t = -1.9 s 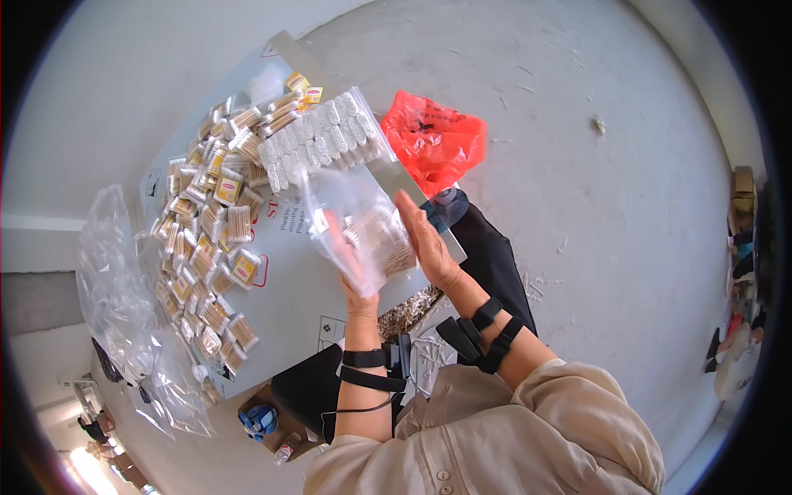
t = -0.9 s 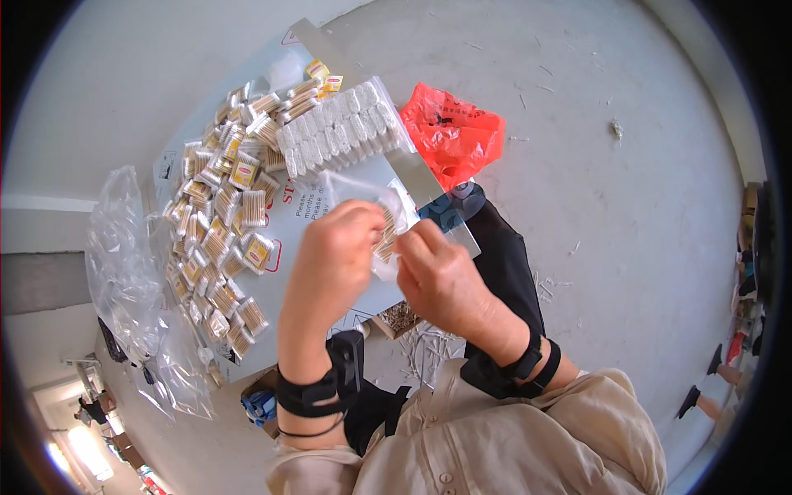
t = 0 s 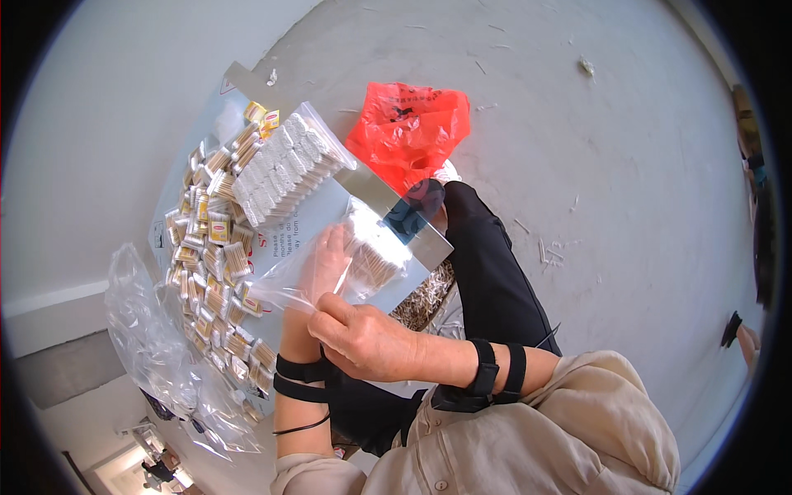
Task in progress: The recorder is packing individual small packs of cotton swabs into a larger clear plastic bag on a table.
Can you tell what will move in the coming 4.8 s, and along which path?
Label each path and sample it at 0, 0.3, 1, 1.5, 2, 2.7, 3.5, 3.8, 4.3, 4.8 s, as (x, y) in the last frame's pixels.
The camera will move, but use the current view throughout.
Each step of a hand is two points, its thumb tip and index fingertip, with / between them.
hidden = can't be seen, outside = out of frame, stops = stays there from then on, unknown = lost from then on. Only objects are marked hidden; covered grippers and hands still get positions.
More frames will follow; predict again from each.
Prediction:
clear zip bag holding cotton swab packs: (346, 262) (354, 261) (351, 239) (361, 251) (386, 243) (380, 241) (382, 243) (383, 255) (376, 257) (377, 261)
left hand: (339, 254)/(339, 230) (349, 254)/(343, 237) (291, 307)/(273, 260) (372, 259)/(352, 217) (389, 264)/(370, 226) (360, 241)/(358, 233) (418, 310)/(377, 267) (410, 309)/(337, 277) (377, 308)/(324, 280) (376, 301)/(333, 265)
right hand: (326, 342)/(324, 331) (327, 344)/(322, 331) (347, 285)/(341, 264) (414, 274)/(368, 208) (398, 259)/(384, 218) (386, 255)/(371, 229) (385, 240)/(374, 238) (369, 261)/(364, 238) (374, 274)/(368, 243) (362, 274)/(372, 251)

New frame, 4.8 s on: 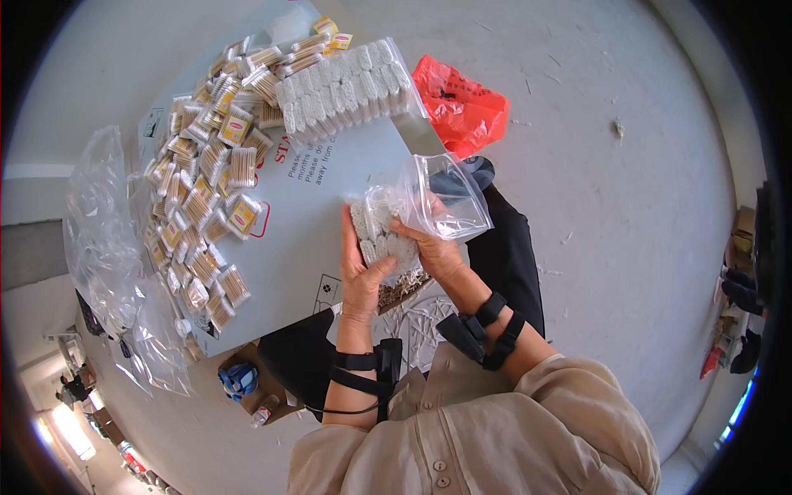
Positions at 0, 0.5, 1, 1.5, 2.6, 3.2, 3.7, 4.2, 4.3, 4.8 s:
clear zip bag holding cotton swab packs: (408, 215) (405, 209) (406, 210) (403, 220) (409, 219) (403, 226) (396, 222) (361, 243) (359, 243) (366, 234)
left hand: (397, 257)/(354, 205) (387, 249)/(349, 206) (404, 255)/(348, 203) (394, 258)/(344, 208) (397, 274)/(388, 196) (385, 245)/(342, 208) (366, 239)/(349, 210) (345, 266)/(317, 233) (340, 274)/(307, 237) (355, 270)/(332, 223)
right hand: (390, 223)/(406, 204) (399, 202)/(406, 195) (390, 206)/(389, 189) (392, 236)/(390, 196) (392, 225)/(394, 201) (396, 223)/(391, 203) (386, 219)/(383, 193) (344, 268)/(329, 225) (342, 278)/(327, 226) (446, 233)/(385, 201)

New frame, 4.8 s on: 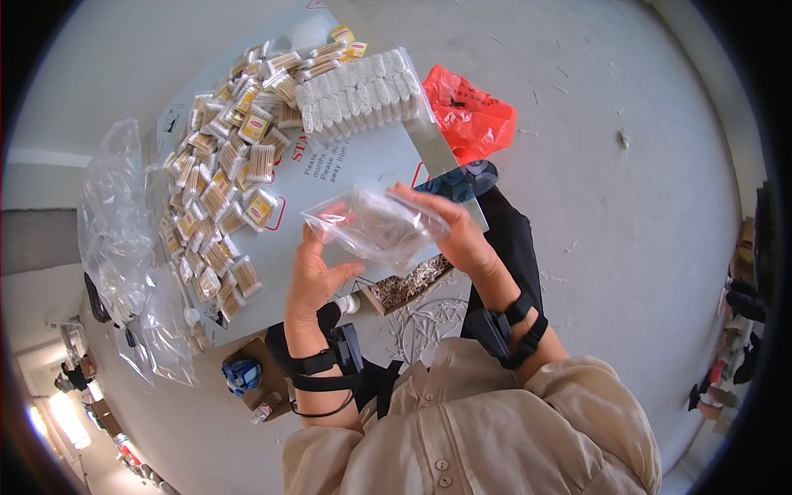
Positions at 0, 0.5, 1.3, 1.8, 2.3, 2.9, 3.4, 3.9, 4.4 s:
clear zip bag holding cotton swab packs: (377, 226) (369, 227) (373, 231) (381, 220) (375, 218) (363, 236) (380, 219) (385, 212) (393, 210)
left hand: (366, 261)/(346, 216) (328, 225)/(315, 208) (370, 271)/(376, 250) (376, 241)/(377, 235) (350, 254)/(368, 250) (370, 250)/(357, 263) (405, 253)/(398, 258) (405, 235)/(395, 242) (404, 242)/(396, 251)
right hand: (451, 225)/(396, 198) (415, 192)/(391, 183) (341, 271)/(354, 265) (335, 240)/(348, 246) (398, 193)/(418, 214) (394, 234)/(399, 228) (451, 252)/(438, 244) (432, 244)/(400, 247) (434, 232)/(403, 236)

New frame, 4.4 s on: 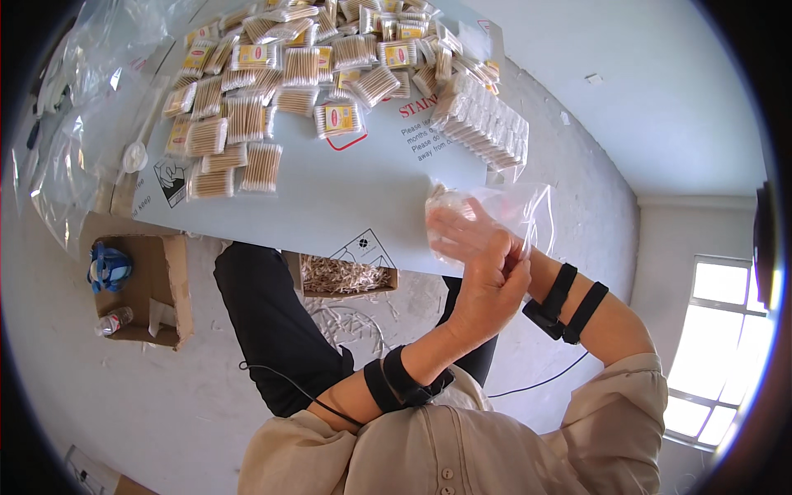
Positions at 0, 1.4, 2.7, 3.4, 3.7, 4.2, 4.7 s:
clear zip bag holding cotton swab packs: (480, 225) (462, 244) (464, 243) (457, 248) (456, 248) (454, 243) (432, 236)
left hand: (524, 260)/(520, 262) (400, 225)/(398, 224) (404, 239)/(404, 240) (420, 181)/(405, 185) (413, 181)/(407, 176) (413, 173)/(407, 177) (377, 167)/(371, 168)
right hand: (460, 258)/(436, 244) (431, 271)/(426, 226) (430, 269)/(422, 226) (428, 270)/(415, 229) (429, 272)/(415, 228) (424, 259)/(413, 228) (397, 246)/(385, 221)

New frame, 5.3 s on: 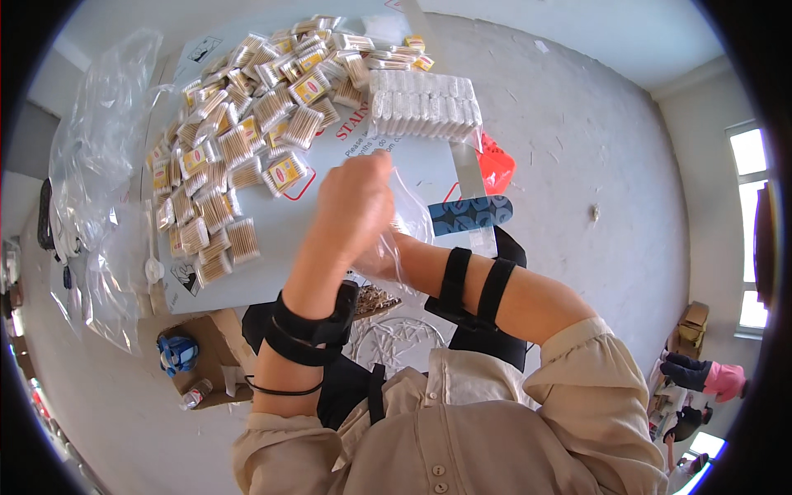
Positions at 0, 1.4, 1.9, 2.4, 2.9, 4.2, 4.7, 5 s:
clear zip bag holding cotton swab packs: (396, 226) (404, 224) (403, 222) (398, 217) (405, 199) (422, 210) (393, 214) (397, 222)
small cotton swab pack with yellow label: (285, 173) (285, 173) (285, 173) (285, 173) (282, 173) (396, 190) (408, 216) (413, 227)
left hand: (386, 180)/(382, 160) (335, 205)/(318, 207) (397, 239)/(391, 238) (412, 217)/(401, 215) (281, 174)/(273, 166) (403, 185)/(403, 181) (427, 224)/(414, 210) (419, 222)/(412, 215)
right hand: (363, 262)/(360, 253) (452, 266)/(471, 256) (458, 247)/(472, 251) (453, 236)/(463, 236) (466, 223)/(479, 221) (438, 256)/(450, 246) (441, 252)/(455, 252) (444, 248)/(457, 246)

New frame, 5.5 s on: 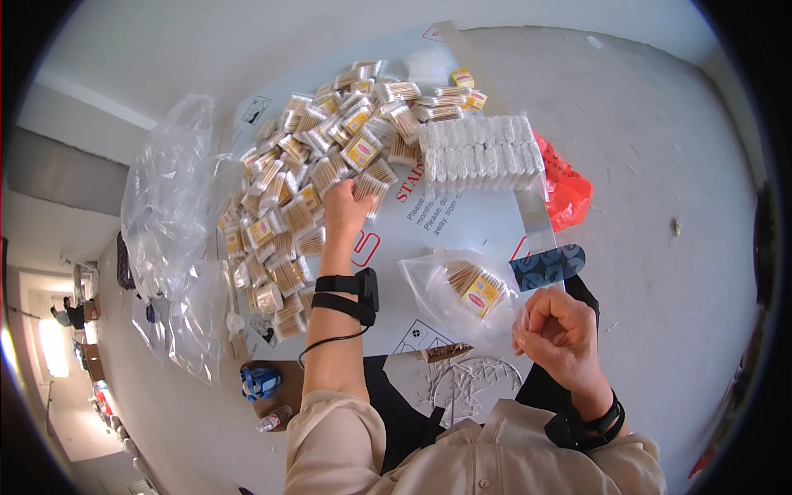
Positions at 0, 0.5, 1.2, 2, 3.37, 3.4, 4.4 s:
clear zip bag holding cotton swab packs: (464, 295) (463, 298) (472, 310) (468, 297) (484, 296) (484, 299) (481, 288)
small cotton swab pack with yellow label: (481, 292) (488, 301) (492, 322) (499, 307) (510, 299) (512, 301) hidden
small cotton swab pack with yellow label: (369, 193) (349, 231) (461, 305) hidden (472, 289) (475, 293) hidden
left hand: (366, 194)/(352, 185) (353, 234)/(329, 195) (450, 326)/(423, 305) (457, 287)/(448, 282) (437, 346)/(435, 341) (438, 349)/(437, 345) (494, 287)/(495, 280)
right hand: (516, 336)/(533, 333) (511, 341)/(524, 336) (498, 351)/(512, 352) (479, 348)/(494, 354) (535, 301)/(540, 296) (538, 299)/(541, 295) (540, 312)/(527, 290)

